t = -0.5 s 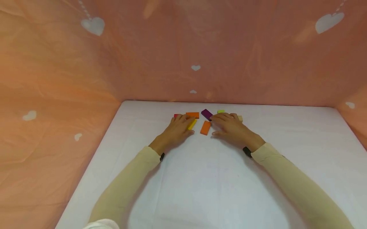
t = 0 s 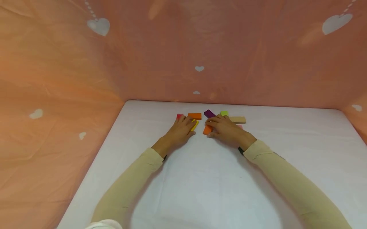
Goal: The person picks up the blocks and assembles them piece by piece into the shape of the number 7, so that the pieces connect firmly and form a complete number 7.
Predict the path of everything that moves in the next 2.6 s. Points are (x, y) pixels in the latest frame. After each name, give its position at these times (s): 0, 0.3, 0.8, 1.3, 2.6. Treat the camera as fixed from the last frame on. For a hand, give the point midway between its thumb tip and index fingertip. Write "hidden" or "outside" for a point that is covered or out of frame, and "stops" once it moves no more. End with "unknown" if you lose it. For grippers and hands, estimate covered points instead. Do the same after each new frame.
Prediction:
yellow rectangular block: (194, 126) (194, 127) (194, 129) (192, 130) (189, 154)
left hand: (194, 127) (194, 129) (194, 130) (192, 131) (189, 156)

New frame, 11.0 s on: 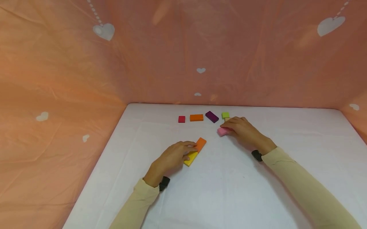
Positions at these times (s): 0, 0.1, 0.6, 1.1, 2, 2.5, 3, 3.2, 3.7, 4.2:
orange rectangular block: (200, 144) (200, 144) (200, 144) (200, 144) (200, 144) (200, 145) (198, 149) (198, 150) stops
pink rectangular block: (223, 131) (221, 131) (212, 134) (207, 135) stops
right hand: (221, 131) (219, 132) (210, 134) (204, 136) (202, 137) (202, 137) (202, 139) (202, 139) (206, 137) (210, 129)

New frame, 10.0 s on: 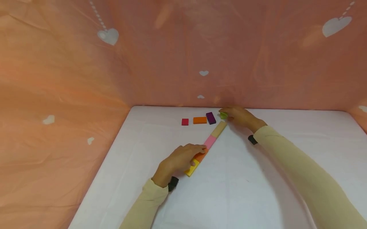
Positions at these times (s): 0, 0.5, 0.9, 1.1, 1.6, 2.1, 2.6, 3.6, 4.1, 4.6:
left hand: (198, 157) (199, 157) (198, 157) (199, 157) (198, 157) (198, 156) (197, 156) (198, 156) (202, 151) (210, 117)

